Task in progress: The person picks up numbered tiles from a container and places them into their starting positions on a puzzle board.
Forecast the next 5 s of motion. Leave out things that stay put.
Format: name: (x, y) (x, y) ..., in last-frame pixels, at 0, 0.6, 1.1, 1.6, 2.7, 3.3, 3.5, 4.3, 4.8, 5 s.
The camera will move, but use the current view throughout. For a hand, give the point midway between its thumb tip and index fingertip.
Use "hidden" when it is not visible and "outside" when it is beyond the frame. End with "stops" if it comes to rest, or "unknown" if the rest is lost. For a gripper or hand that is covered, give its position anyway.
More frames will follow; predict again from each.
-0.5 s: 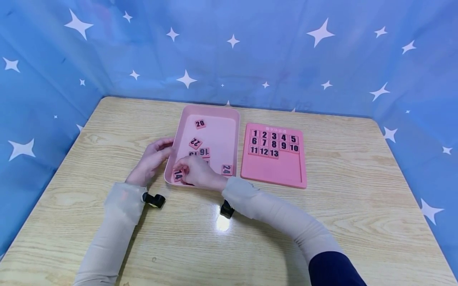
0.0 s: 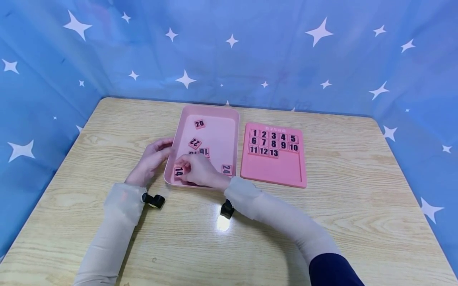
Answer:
pink number 14 tile: (180, 172) (216, 157) (265, 160) (281, 165) (285, 162) (284, 159) (285, 158) (285, 155) stops
right hand: (184, 171) (221, 157) (271, 159) (288, 163) (293, 168) (292, 165) (292, 164) (294, 157) (288, 158) (288, 157)

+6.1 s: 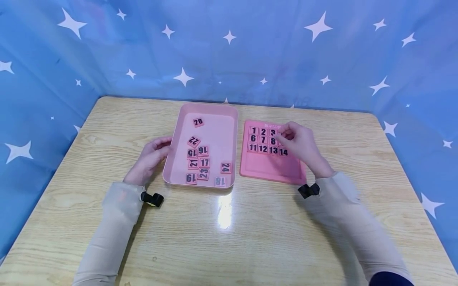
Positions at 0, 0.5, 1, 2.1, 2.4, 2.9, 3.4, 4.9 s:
right hand: (283, 136) (246, 135) (216, 125) (198, 148) (199, 147) (200, 149) (198, 152) (198, 152)

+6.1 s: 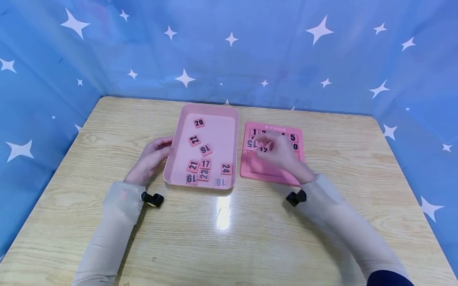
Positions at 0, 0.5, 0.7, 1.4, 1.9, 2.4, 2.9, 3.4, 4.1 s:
pink number 15 tile: (252, 144) (285, 151) (290, 157) (287, 169) (286, 168) (290, 169) (293, 167) (293, 166) (295, 157)
right hand: (261, 147) (294, 155) (300, 160) (297, 174) (295, 171) (298, 175) (302, 173) (301, 168) (302, 159)

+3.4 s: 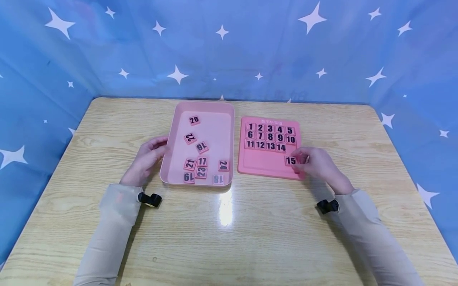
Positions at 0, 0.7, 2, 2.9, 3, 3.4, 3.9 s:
pink number 15 tile: (291, 160) (292, 151) hidden (289, 149) stops
right hand: (299, 162) (300, 153) (243, 130) (195, 174) (196, 174) (197, 169) (205, 155)

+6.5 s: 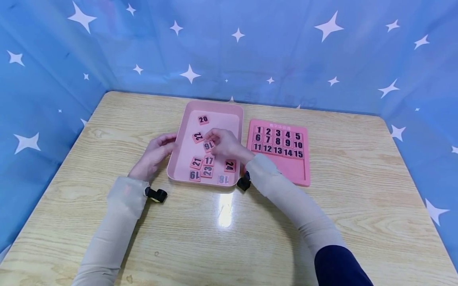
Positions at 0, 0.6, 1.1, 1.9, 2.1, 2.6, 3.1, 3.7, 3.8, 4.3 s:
pink number 16 tile: (209, 145) (208, 141) (240, 143) (268, 163) (268, 163) (268, 162) (271, 163) (272, 164) (272, 165) (261, 158)
right hand: (214, 147) (214, 142) (244, 143) (273, 164) (273, 164) (272, 165) (275, 165) (280, 168) (281, 169) (271, 165)

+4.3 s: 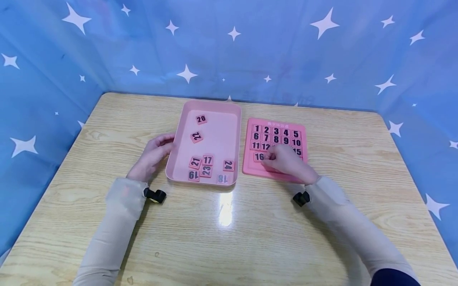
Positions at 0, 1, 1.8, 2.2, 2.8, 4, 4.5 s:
pink number 17 tile: (208, 160) (208, 160) (208, 160) (207, 159) (207, 159) (267, 158) (265, 155)
right hand: (269, 164) (237, 148) (212, 160) (212, 158) (215, 160) (275, 161) (275, 160)

